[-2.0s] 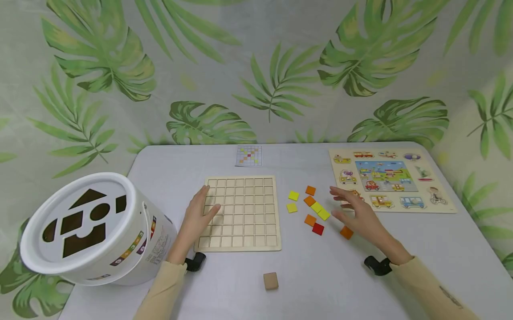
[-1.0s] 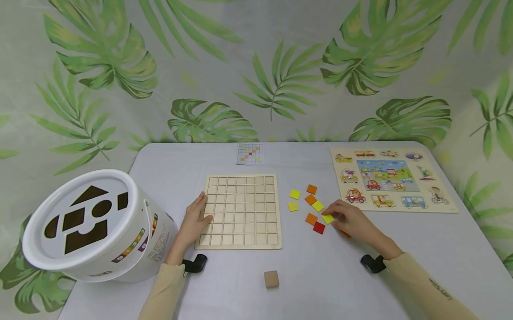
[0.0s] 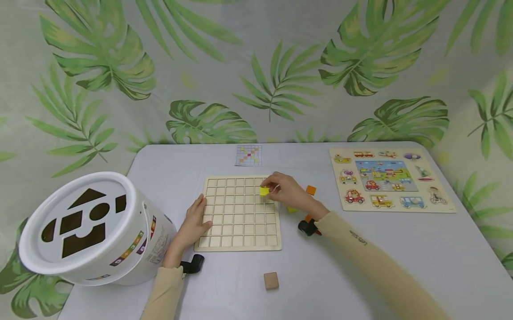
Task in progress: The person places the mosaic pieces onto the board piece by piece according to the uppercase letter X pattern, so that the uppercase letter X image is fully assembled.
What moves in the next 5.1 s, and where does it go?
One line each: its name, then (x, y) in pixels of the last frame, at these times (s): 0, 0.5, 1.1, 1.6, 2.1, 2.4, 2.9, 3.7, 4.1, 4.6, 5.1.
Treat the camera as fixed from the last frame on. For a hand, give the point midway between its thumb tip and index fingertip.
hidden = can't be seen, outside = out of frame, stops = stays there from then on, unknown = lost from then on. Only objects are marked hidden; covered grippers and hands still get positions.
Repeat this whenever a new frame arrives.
yellow square mosaic tile: (264, 191) (227, 189) (220, 190) stops
orange square mosaic tile: (311, 190) (311, 190) (311, 190) (311, 190) (311, 190) (310, 190) (299, 185) (259, 189) stops
right hand: (267, 192) (231, 189) (225, 189) (260, 181) (314, 188) (314, 190) (301, 186) (263, 189) (273, 185) (316, 196) (320, 209)

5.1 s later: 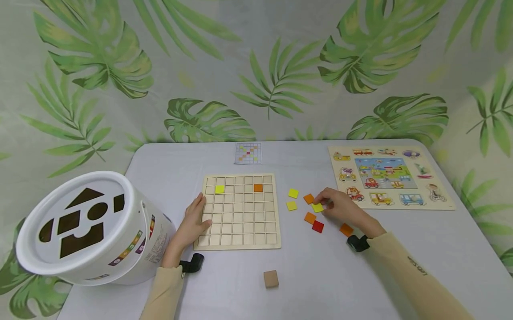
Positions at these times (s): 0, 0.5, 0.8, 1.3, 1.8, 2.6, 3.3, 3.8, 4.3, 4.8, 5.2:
yellow square mosaic tile: (318, 207) (316, 210) (317, 209) (272, 196) (230, 197) stops
orange square mosaic tile: (309, 198) (309, 198) (309, 198) (309, 198) (309, 198) (309, 198) (310, 199) (305, 196) (263, 194) (249, 197) (248, 197)
right hand: (320, 207) (317, 208) (318, 210) (275, 196) (235, 197) (257, 188) (312, 199) (307, 195) (265, 194) (253, 197) (256, 192)

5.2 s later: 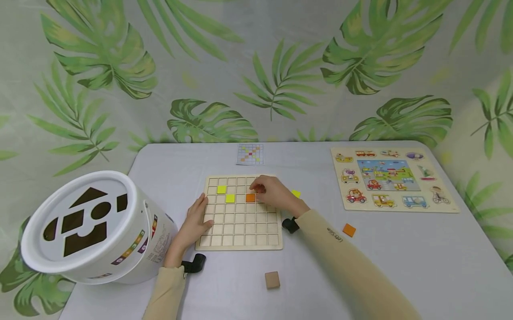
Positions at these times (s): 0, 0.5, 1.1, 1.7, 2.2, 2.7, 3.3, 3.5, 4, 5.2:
red square mosaic tile: (321, 227) (321, 227) (320, 227) (313, 218) (274, 205) (243, 204) (240, 208) stops
orange square mosaic tile: (312, 219) (312, 219) (312, 219) (312, 219) (312, 219) (312, 219) (312, 219) (312, 219) (312, 219) (291, 213)
right hand: (258, 192) (304, 199) (322, 226) (316, 218) (276, 205) (247, 204) (244, 206) (246, 204) (298, 202) (295, 212)

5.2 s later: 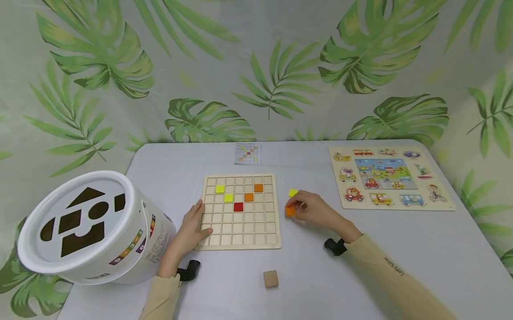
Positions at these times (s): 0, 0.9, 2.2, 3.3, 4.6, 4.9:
orange square mosaic tile: (289, 212) (228, 216) stops
yellow square mosaic tile: (292, 205) (292, 205) (292, 206) (248, 215) stops
right hand: (293, 211) (232, 216) (296, 206) (252, 216) (347, 226) (340, 224)

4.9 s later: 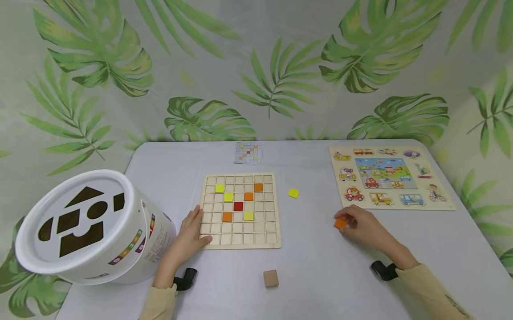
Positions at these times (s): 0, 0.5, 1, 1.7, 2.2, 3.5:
orange square mosaic tile: (340, 223) (272, 213) (222, 224) (216, 228) stops
yellow square mosaic tile: (293, 193) (293, 193) (293, 193) (293, 193) (293, 193) (261, 228)
right hand: (340, 223) (274, 213) (226, 224) (223, 223) (287, 195) (264, 227)

